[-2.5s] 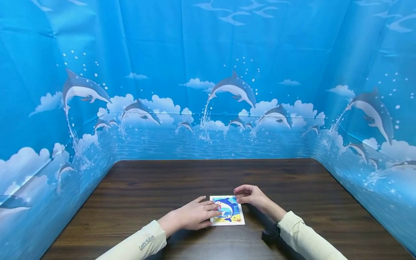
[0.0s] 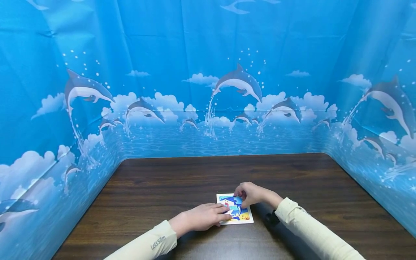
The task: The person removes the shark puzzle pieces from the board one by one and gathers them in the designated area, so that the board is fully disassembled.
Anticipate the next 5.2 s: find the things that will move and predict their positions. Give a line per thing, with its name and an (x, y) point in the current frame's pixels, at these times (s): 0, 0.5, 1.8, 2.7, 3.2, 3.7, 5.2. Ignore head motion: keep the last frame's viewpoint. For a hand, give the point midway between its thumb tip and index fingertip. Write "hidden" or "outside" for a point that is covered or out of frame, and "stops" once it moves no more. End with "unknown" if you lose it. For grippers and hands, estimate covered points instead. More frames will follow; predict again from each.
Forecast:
light blue corner puzzle piece: (239, 200) (237, 200) (279, 191) stops
right hand: (232, 203) (231, 205) (273, 193) (253, 184) (236, 190) (227, 194) (230, 202)

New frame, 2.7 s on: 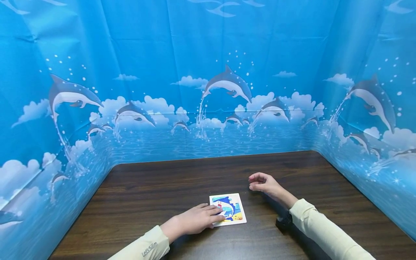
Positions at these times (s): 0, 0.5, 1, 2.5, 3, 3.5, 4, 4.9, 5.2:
right hand: (245, 184) (228, 191) (220, 195) (223, 203) (223, 202) (221, 201) (221, 201) (221, 201) (224, 198)

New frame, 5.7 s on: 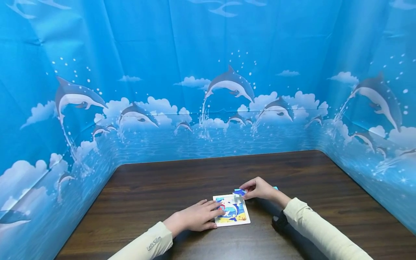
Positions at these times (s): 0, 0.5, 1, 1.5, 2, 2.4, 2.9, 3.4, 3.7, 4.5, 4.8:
dark blue shark-back puzzle piece: (240, 193) (254, 189) (261, 190) stops
right hand: (237, 194) (252, 190) (258, 190) (258, 191) (253, 186) (245, 180) (228, 185) (209, 193) (210, 197) (212, 203) (212, 202)

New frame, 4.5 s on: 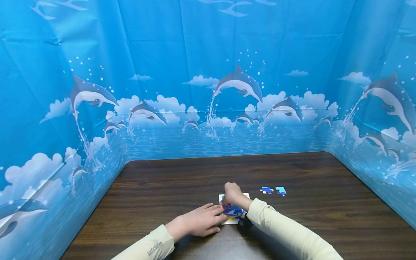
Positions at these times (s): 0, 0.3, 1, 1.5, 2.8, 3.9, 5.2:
blue and white shark-nose puzzle piece: (224, 199) (223, 199) (224, 198) (224, 197) (225, 193) (252, 185) (255, 190)
right hand: (218, 201) (218, 200) (220, 201) (218, 199) (219, 197) (244, 187) (248, 193)

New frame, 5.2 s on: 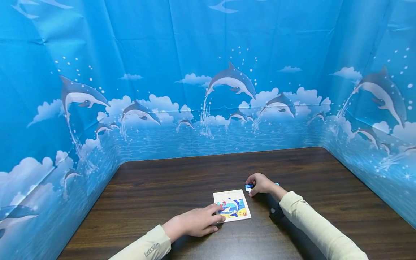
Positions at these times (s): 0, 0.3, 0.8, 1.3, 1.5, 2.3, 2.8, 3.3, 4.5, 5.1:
blue shark-body puzzle piece: (240, 204) (240, 204) (240, 204) (240, 204) (240, 204) (239, 204) (239, 203) (238, 202) (237, 200) (269, 201)
left hand: (216, 226) (217, 226) (217, 226) (217, 225) (217, 225) (220, 224) (228, 222) stops
right hand: (243, 191) (243, 191) (240, 189) (239, 192) (238, 197) (233, 208) (233, 207) (232, 206) (232, 200) (264, 202)

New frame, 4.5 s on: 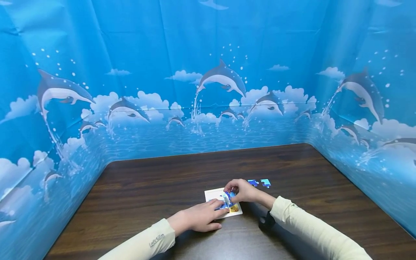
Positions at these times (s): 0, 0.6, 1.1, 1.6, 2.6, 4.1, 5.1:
blue shark-body puzzle piece: (229, 197) (260, 197) (270, 195) stops
left hand: (221, 219) (219, 219) (218, 220) (217, 220) (217, 220) (210, 221) (210, 221)
right hand: (224, 197) (254, 198) (265, 197) (266, 195) (268, 196) (213, 200) (215, 203)

